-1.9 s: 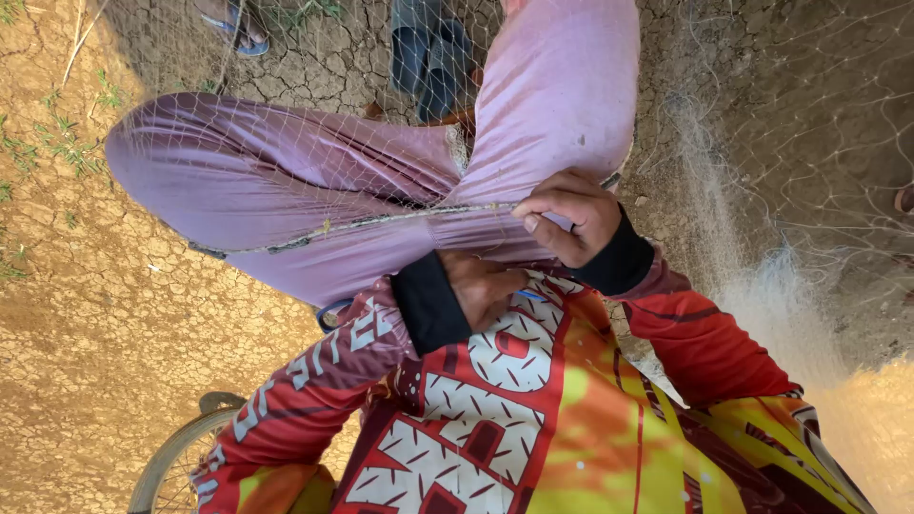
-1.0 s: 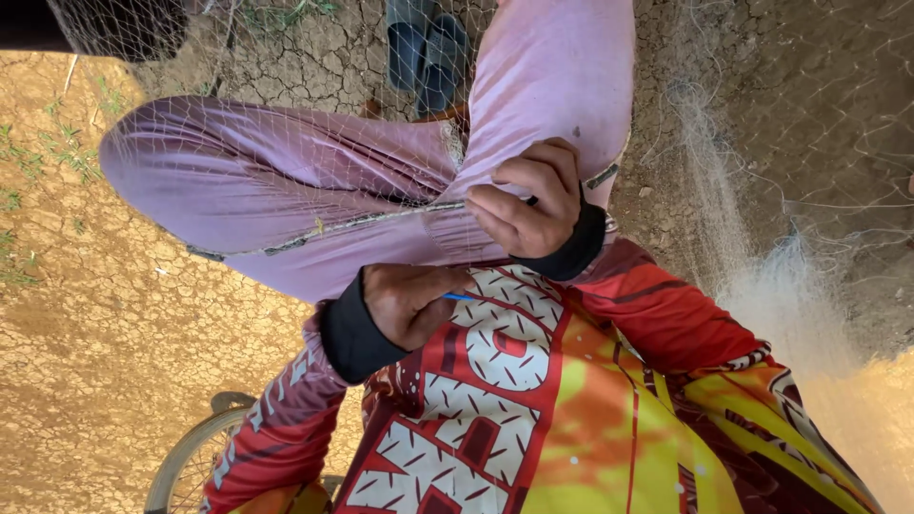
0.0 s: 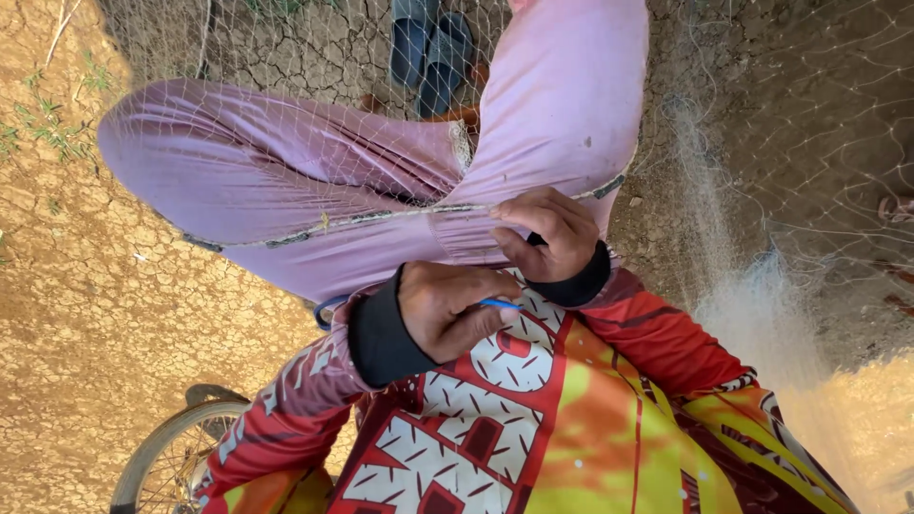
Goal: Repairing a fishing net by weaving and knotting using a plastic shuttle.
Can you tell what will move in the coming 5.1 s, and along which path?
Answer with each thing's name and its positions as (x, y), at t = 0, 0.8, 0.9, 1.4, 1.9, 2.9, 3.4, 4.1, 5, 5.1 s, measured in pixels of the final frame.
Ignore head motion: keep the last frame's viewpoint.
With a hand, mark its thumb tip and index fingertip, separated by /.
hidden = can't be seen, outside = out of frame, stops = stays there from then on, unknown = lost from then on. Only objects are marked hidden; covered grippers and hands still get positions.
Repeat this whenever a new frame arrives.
blue plastic netting shuttle: (493, 303) (486, 229) (488, 226) (491, 220) (474, 219) (414, 162) (355, 166) (424, 269) (397, 212) (399, 209)
left hand: (506, 309)/(522, 299) (483, 232)/(482, 210) (483, 227)/(494, 200) (487, 223)/(500, 188) (465, 226)/(469, 195) (400, 157)/(410, 148) (350, 170)/(355, 163) (432, 274)/(432, 252) (438, 218)/(449, 183) (442, 216)/(452, 182)
right hand: (493, 227)/(498, 212) (538, 200)/(532, 203) (536, 198)/(531, 204) (523, 207)/(516, 209) (516, 200)/(514, 211) (501, 189)/(502, 200) (504, 189)/(506, 190) (484, 222)/(485, 220) (502, 237)/(494, 235) (501, 238)/(493, 236)

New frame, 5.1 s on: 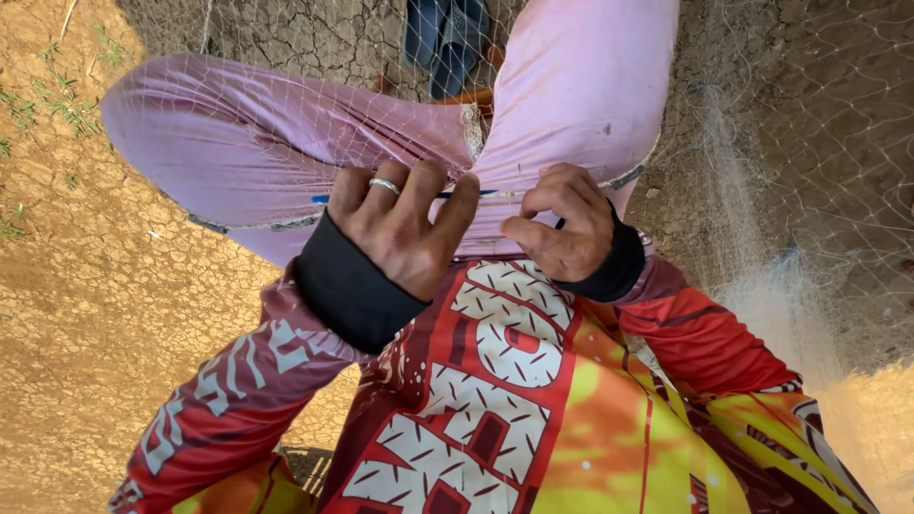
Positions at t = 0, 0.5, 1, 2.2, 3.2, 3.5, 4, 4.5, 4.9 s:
blue plastic netting shuttle: (406, 196) (438, 208) (584, 352) (415, 204) (500, 202) (511, 238) (502, 255) (533, 262) (479, 232)
left hand: (451, 205)/(463, 169) (476, 234)/(494, 203) (588, 348)/(607, 345) (404, 224)/(419, 208) (485, 210)/(486, 195) (506, 245)/(512, 239) (511, 264)/(521, 256) (513, 268)/(533, 260) (485, 240)/(497, 221)
right hand: (511, 228)/(502, 227) (508, 236)/(501, 232) (499, 262)/(493, 249) (521, 174)/(518, 172) (532, 181)/(536, 183) (524, 191)/(519, 191) (518, 208)/(513, 195) (530, 209)/(534, 201) (548, 187)/(552, 192)

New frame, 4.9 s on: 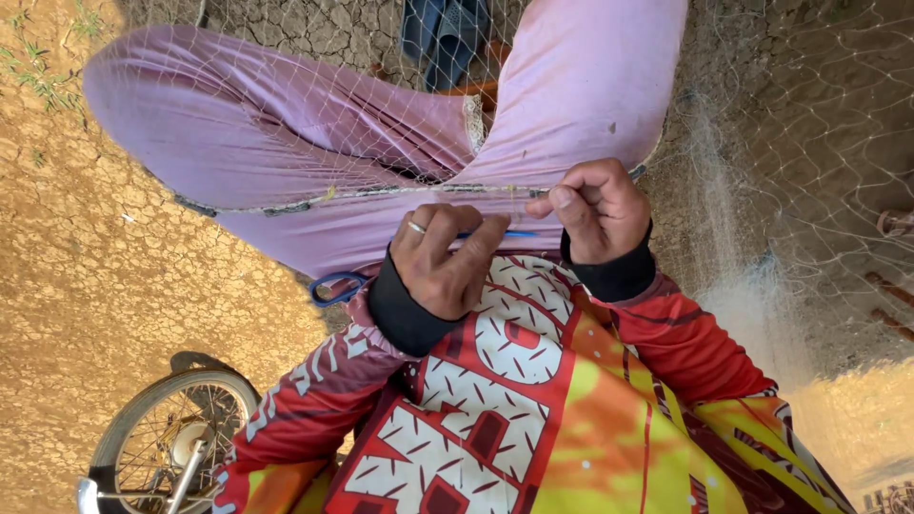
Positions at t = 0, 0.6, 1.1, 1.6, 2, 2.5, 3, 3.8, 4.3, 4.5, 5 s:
blue plastic netting shuttle: (493, 233) (506, 209) (512, 211) (579, 336) (586, 349) (615, 379) (634, 403) (584, 261) (473, 216) (477, 211) (504, 202)
nylon fishing net with weighted edge line: (511, 183) (520, 189) (521, 185) (511, 184) (510, 185) (509, 184) (507, 176) (505, 130) (511, 183) stops
left hand: (498, 242)/(510, 223) (493, 215)/(504, 200) (532, 235)/(544, 218) (561, 333)/(584, 328) (570, 344)/(593, 340) (602, 376)/(621, 378) (630, 405)/(653, 410) (583, 228)/(607, 235) (481, 218)/(497, 205) (484, 213)/(497, 204) (495, 214)/(510, 185)
right hand: (561, 191)/(563, 196) (566, 193)/(569, 197) (543, 186)/(547, 189) (523, 218)/(527, 219) (556, 253)/(533, 254) (555, 252)/(535, 251) (529, 249)/(541, 242) (531, 225)/(584, 148) (545, 213)/(582, 146) (546, 211)/(589, 149) (532, 207)/(569, 153)

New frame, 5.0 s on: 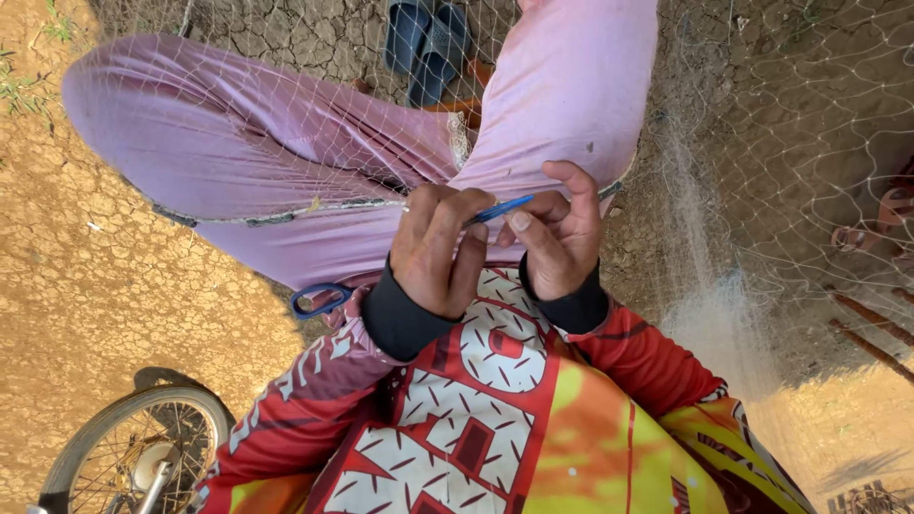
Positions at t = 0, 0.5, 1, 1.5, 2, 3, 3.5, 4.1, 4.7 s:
blue plastic netting shuttle: (493, 213) (496, 215) (369, 227) (433, 278) (437, 259) (435, 226) (451, 238) (482, 260) (412, 251)
nylon fishing net with weighted edge line: (497, 191) (486, 176) (488, 191) (489, 190) (486, 179) (491, 186) (487, 185) (489, 184) (499, 181)
left hand: (484, 224)/(499, 196) (503, 234)/(516, 202) (377, 244)/(400, 225) (453, 283)/(465, 270) (452, 271)/(475, 252) (446, 240)/(466, 223) (458, 252)/(478, 232) (486, 280)/(512, 263) (410, 259)/(431, 243)
right hand: (517, 218)/(552, 166) (507, 216)/(537, 171) (476, 213)/(493, 188) (489, 242)/(502, 229) (449, 226)/(455, 208) (503, 215)/(497, 209) (520, 215)/(509, 212) (507, 228)/(494, 228) (562, 216)/(488, 223)

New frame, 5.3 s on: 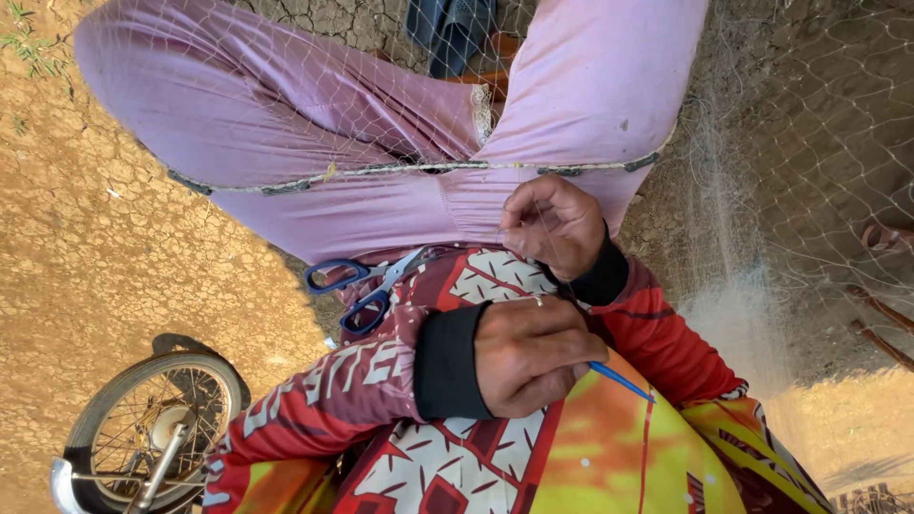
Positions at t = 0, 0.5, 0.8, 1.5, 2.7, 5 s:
blue plastic netting shuttle: (607, 373) (493, 232) (505, 233) (588, 306) (670, 355) (651, 288)
left hand: (581, 360)/(605, 348) (473, 243)/(481, 242) (491, 242)/(494, 233) (621, 321)/(630, 315) (723, 383)/(725, 369) (661, 270)/(709, 266)
right hand: (513, 243)/(516, 207) (587, 229)/(542, 228) (584, 250)/(543, 243) (566, 226)/(524, 234) (551, 227)/(544, 220) (546, 240)/(535, 240)

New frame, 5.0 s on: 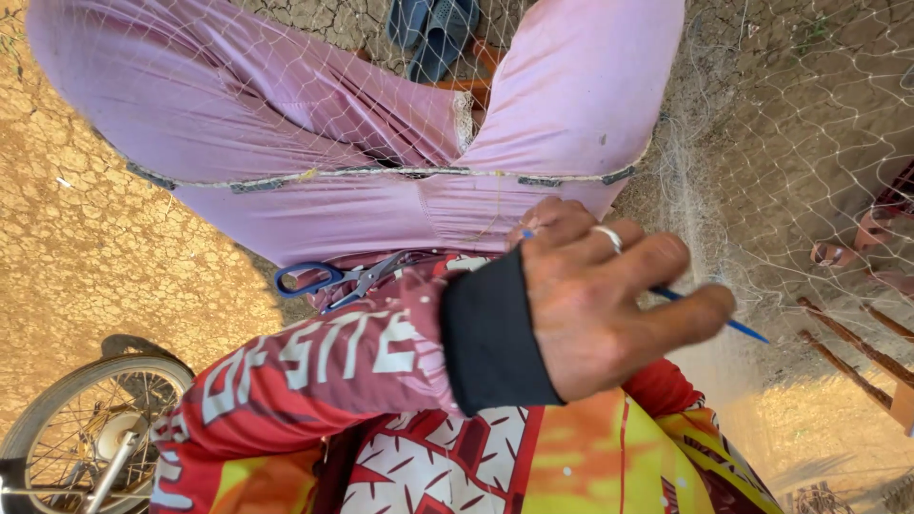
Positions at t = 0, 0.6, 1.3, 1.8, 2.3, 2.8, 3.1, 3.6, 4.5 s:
blue plastic netting shuttle: (650, 288) (478, 236) (545, 281) (416, 431) (454, 288) (480, 312) (488, 318) (498, 317) (499, 285)
nylon fishing net with weighted edge line: (498, 171) (507, 172) (498, 169) (504, 161) (507, 161) (506, 151) (507, 151) (501, 158) (504, 165)
left hand: (660, 271)/(709, 267) (483, 241)/(492, 217) (564, 303)/(578, 283) (445, 419)/(446, 401) (457, 298)/(467, 275) (463, 316)/(486, 299) (470, 317)/(486, 306) (491, 329)/(508, 300) (477, 281)/(487, 283)
right hand: (538, 239)/(525, 238) (538, 245)/(536, 245) (529, 242)/(510, 236) (499, 249)/(500, 245) (484, 262)/(485, 260) (493, 290)/(487, 286) (496, 292)/(490, 289) (487, 285)/(491, 270) (530, 287)/(502, 278)

